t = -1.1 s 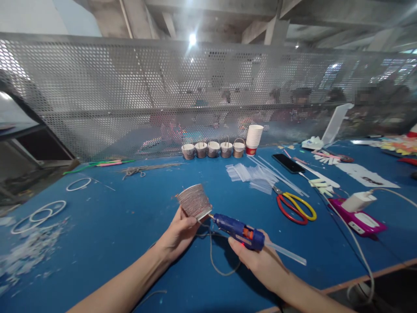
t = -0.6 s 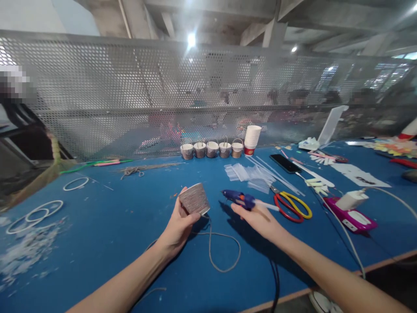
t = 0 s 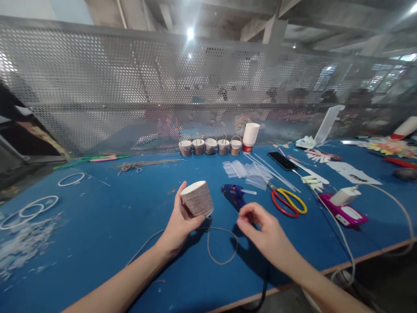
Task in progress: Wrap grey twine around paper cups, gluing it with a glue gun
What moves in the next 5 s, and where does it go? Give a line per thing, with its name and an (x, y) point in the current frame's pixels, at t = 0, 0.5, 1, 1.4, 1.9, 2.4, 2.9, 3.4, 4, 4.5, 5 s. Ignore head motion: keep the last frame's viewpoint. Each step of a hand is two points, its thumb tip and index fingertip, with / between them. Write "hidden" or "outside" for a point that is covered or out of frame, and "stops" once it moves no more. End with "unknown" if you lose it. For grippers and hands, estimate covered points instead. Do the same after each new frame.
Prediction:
twine-wrapped paper cup: (197, 199) (196, 199) (199, 202) (200, 202) (200, 203) (200, 204) (201, 204) (201, 204) (203, 203) (205, 205) (200, 201)
grey twine strand: (210, 254) (233, 254) (233, 256) (233, 255) (233, 255) (233, 255) (233, 256) (232, 255) (231, 256) (231, 257) (211, 232)
left hand: (205, 214)/(185, 183) (205, 214)/(183, 184) (207, 216)/(191, 187) (207, 216)/(192, 187) (203, 216)/(194, 186) (202, 216)/(198, 189) (205, 216)/(196, 189) (206, 219)/(198, 190) (207, 220)/(197, 187) (211, 225)/(196, 188) (207, 219)/(192, 187)
right hand: (238, 217)/(240, 214) (208, 223)/(213, 217) (213, 219)/(216, 221) (213, 217)/(218, 220) (213, 216)/(217, 219) (211, 221)/(215, 223) (211, 222)/(216, 224) (211, 221)/(217, 224) (215, 223)/(216, 228) (214, 225)/(218, 228) (216, 236)/(211, 239)

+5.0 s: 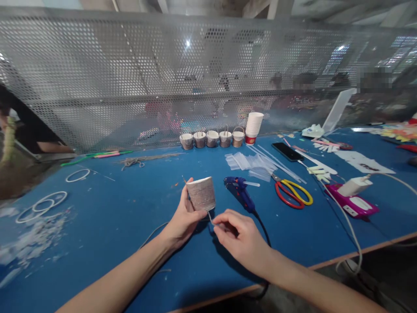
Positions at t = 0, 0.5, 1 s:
grey twine strand: (212, 224) (211, 247) (211, 247)
left hand: (209, 211)/(193, 180) (204, 209)/(200, 183) (198, 214)/(205, 189)
right hand: (217, 228)/(213, 231) (246, 259)/(238, 243) (246, 197)/(246, 196)

